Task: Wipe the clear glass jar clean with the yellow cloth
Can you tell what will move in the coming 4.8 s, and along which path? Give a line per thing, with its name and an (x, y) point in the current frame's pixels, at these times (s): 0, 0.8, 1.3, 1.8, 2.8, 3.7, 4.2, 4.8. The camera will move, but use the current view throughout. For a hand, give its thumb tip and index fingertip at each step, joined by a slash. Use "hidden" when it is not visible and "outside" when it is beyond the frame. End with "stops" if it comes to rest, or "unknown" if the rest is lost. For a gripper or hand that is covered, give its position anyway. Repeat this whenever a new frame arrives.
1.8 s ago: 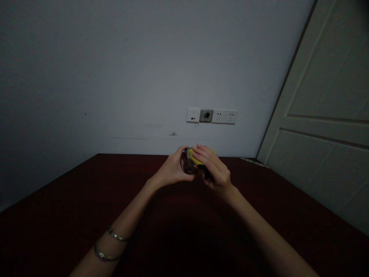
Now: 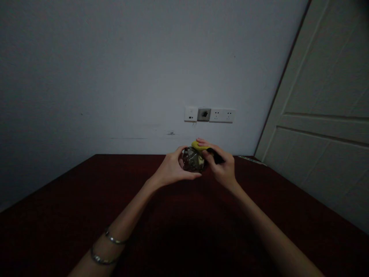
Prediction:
clear glass jar: (192, 159) (191, 158) (191, 158) (185, 158) (194, 161) (190, 151) (190, 155) (190, 160)
yellow cloth with black trim: (205, 150) (201, 151) (202, 151) (198, 155) (207, 156) (211, 165) (206, 166) (214, 183)
left hand: (200, 176)/(192, 151) (199, 171)/(193, 155) (199, 170)/(194, 158) (195, 168)/(191, 158) (204, 176)/(200, 160) (195, 160)/(194, 151) (198, 164)/(196, 160) (193, 184)/(190, 139)
right hand: (204, 153)/(197, 146) (200, 155)/(195, 148) (201, 153)/(195, 148) (199, 158)/(192, 153) (209, 143)/(202, 141) (197, 169)/(198, 139) (192, 174)/(194, 144) (192, 171)/(191, 151)

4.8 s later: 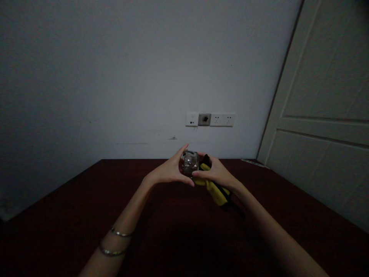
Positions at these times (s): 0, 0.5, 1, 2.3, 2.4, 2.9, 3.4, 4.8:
yellow cloth with black trim: (213, 186) (217, 186) (209, 164) (201, 163) (198, 170) (204, 161) (203, 158) (201, 162)
left hand: (193, 187)/(189, 143) (191, 179)/(188, 152) (198, 185)/(196, 155) (196, 186)/(197, 157) (195, 184)/(198, 158) (201, 180)/(197, 156) (201, 175)/(195, 155) (199, 171)/(194, 156)
right hand: (191, 174)/(190, 155) (195, 172)/(198, 152) (204, 151)/(208, 150) (196, 163)/(189, 157) (193, 171)/(183, 163) (197, 162)/(191, 156) (197, 158)/(191, 153) (200, 156)/(195, 152)

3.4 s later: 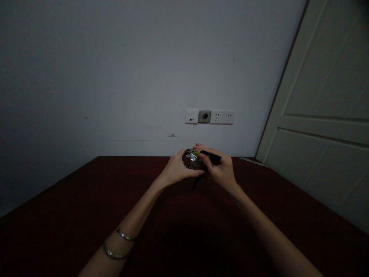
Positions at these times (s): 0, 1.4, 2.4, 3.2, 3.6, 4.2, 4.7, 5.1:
left hand: (203, 173)/(197, 153) (201, 170)/(196, 154) (200, 165)/(198, 162) (201, 180)/(194, 149) (201, 178)/(193, 151) (201, 179)/(197, 152) (201, 181)/(196, 155) (201, 177)/(197, 160)
right hand: (200, 156)/(194, 152) (203, 155)/(198, 151) (191, 179)/(196, 141) (191, 164)/(193, 146) (191, 163)/(191, 146) (194, 164)/(188, 150) (197, 160)/(189, 150) (194, 163)/(186, 151)

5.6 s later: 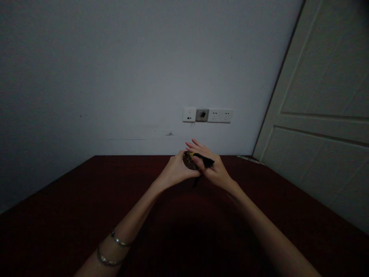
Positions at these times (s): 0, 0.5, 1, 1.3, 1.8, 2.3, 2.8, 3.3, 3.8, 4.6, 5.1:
clear glass jar: (191, 160) (191, 159) (193, 159) (191, 159) (186, 157) (186, 157) (190, 159) (183, 155) (187, 157) (188, 160) (184, 156)
yellow cloth with black trim: (202, 159) (206, 158) (210, 159) (204, 159) (198, 157) (198, 158) (207, 161) (216, 179) (212, 185) (213, 185) (223, 182)
left hand: (201, 171)/(196, 157) (203, 173)/(198, 157) (205, 174)/(198, 158) (204, 170)/(196, 158) (200, 169)/(196, 160) (198, 168)/(195, 157) (203, 169)/(196, 159) (196, 162)/(190, 157) (200, 164)/(194, 159) (195, 180)/(189, 141) (193, 171)/(188, 149)
right hand: (194, 159)/(185, 148) (198, 158)/(190, 147) (214, 141)/(206, 138) (202, 154)/(197, 147) (194, 162)/(192, 156) (198, 163)/(195, 158) (211, 145)/(208, 144) (200, 159)/(197, 144) (190, 178)/(190, 145) (190, 168)/(187, 153) (200, 167)/(200, 156)

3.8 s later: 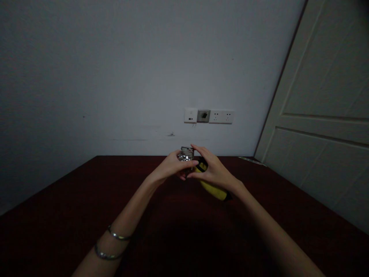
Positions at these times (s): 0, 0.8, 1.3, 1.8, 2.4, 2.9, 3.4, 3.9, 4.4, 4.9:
clear glass jar: (186, 157) (187, 159) (183, 155) (188, 159) (189, 159) (190, 160) (191, 161) (192, 163) (192, 162) (189, 157)
yellow cloth with black trim: (212, 185) (213, 185) (223, 182) (213, 170) (203, 163) (206, 164) (198, 153) (199, 154) (202, 151) (202, 152)
left hand: (199, 163)/(194, 159) (194, 179)/(189, 141) (193, 171)/(187, 149) (197, 174)/(192, 152) (200, 174)/(194, 152) (201, 176)/(193, 150) (198, 175)/(194, 149) (200, 177)/(195, 152) (202, 174)/(195, 153) (198, 166)/(193, 153)
right hand: (189, 177)/(190, 145) (190, 167)/(186, 153) (200, 167)/(200, 156) (204, 157)/(207, 146) (202, 154)/(197, 148) (204, 152)/(200, 148) (200, 157)/(189, 150) (197, 155)/(192, 149) (196, 153)/(194, 149) (196, 152)/(195, 148)

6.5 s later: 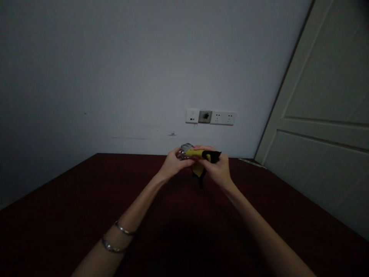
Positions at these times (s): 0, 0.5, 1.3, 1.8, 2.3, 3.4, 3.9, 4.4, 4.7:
clear glass jar: (186, 152) (188, 155) (191, 160) (189, 158) (192, 158) (189, 159) (190, 159) (194, 162) (190, 163)
left hand: (195, 161)/(192, 151) (197, 167)/(191, 152) (200, 170)/(196, 157) (197, 158)/(197, 160) (197, 182)/(199, 157) (198, 176)/(192, 148) (198, 175)/(195, 147) (202, 178)/(197, 149) (198, 173)/(196, 152)
right hand: (196, 156)/(196, 151) (198, 158)/(191, 153) (202, 152)/(198, 146) (188, 175)/(196, 140) (191, 163)/(200, 137) (193, 158)/(195, 141) (194, 158)/(195, 144) (199, 154)/(195, 148) (193, 165)/(187, 155)

